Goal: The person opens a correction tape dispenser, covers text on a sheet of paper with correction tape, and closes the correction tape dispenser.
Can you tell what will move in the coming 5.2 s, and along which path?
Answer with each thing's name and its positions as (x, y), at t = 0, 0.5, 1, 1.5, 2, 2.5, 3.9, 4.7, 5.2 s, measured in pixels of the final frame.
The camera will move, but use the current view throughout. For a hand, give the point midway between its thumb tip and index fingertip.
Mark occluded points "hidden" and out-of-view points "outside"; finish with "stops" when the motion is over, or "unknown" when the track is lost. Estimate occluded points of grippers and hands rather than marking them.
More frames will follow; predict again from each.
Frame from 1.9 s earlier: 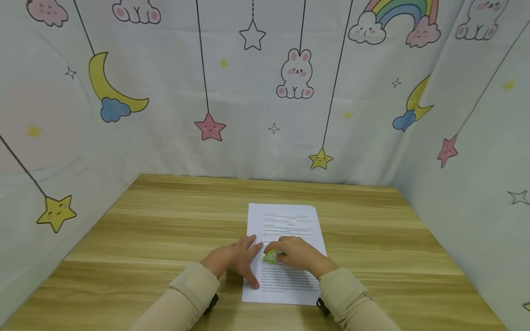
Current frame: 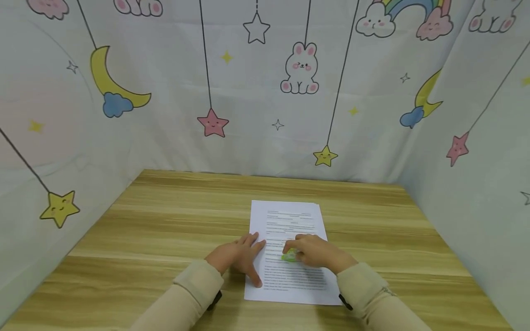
green correction tape dispenser: (290, 256) (302, 251) (299, 255) (307, 253) (312, 257) (310, 256) (330, 250) (301, 259) (298, 258)
right hand: (285, 253) (296, 249) (295, 252) (302, 250) (308, 253) (306, 254) (323, 247) (295, 255) (293, 255)

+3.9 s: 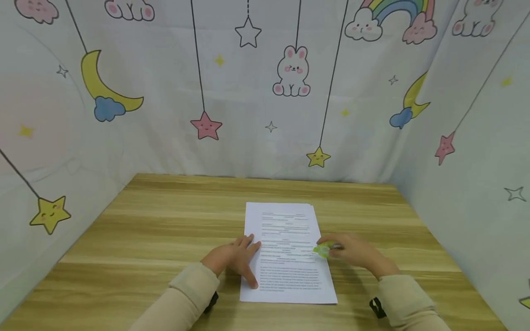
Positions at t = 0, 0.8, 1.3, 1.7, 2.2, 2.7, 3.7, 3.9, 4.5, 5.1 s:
green correction tape dispenser: (324, 249) (296, 258) (293, 258) (277, 256) (274, 256) (276, 258) (296, 253) (307, 252) (309, 259) (310, 258)
right hand: (317, 247) (289, 255) (288, 255) (272, 253) (269, 254) (272, 255) (292, 250) (302, 250) (303, 256) (306, 257)

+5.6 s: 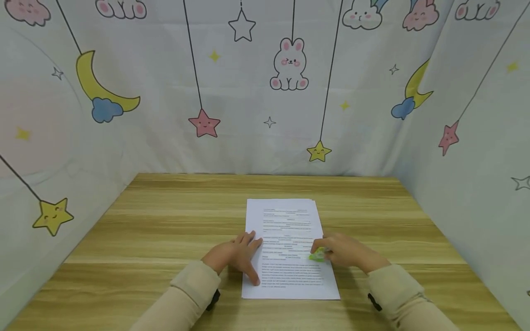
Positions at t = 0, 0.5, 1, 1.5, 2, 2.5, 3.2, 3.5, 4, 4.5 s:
green correction tape dispenser: (318, 254) (327, 255) (327, 247) (299, 253) (269, 260) (269, 260) (270, 262) (274, 261) (283, 261) (294, 261)
right hand: (314, 252) (323, 252) (320, 244) (294, 250) (264, 256) (264, 258) (266, 259) (270, 258) (278, 258) (290, 258)

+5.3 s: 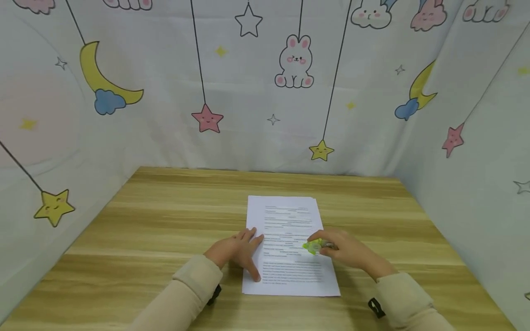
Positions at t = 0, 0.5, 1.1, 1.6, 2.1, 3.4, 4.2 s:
green correction tape dispenser: (314, 246) (315, 261) (305, 262) (304, 261) (307, 261) (331, 263) (296, 261)
right hand: (308, 246) (311, 257) (300, 259) (300, 260) (303, 259) (327, 260) (290, 259)

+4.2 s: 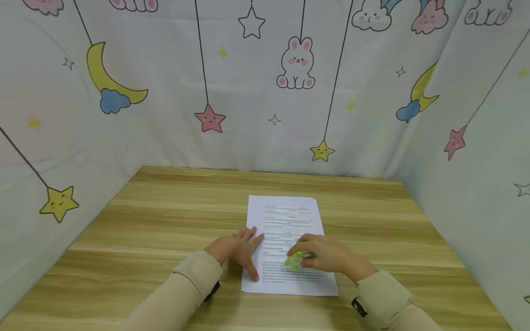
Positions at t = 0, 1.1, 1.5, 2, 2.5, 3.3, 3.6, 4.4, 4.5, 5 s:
green correction tape dispenser: (295, 260) (271, 265) (272, 265) (279, 265) (289, 265) (304, 266) (304, 266) (313, 266) stops
right hand: (289, 258) (268, 263) (269, 263) (276, 263) (285, 263) (299, 264) (301, 262) (309, 263) stops

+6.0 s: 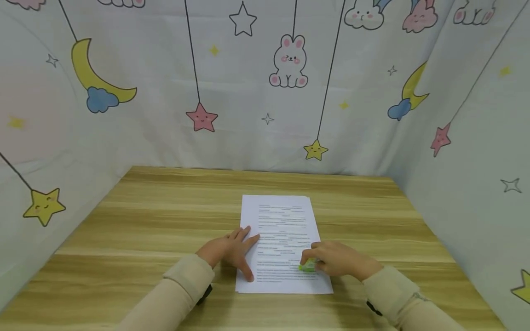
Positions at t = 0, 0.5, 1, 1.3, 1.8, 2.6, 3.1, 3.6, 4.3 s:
green correction tape dispenser: (308, 266) (316, 265) (325, 265) (331, 262) (310, 260) (275, 265) (265, 268) (264, 269) (277, 269)
right hand: (306, 262) (313, 262) (321, 264) (323, 260) (304, 258) (271, 262) (261, 264) (262, 267) (273, 266)

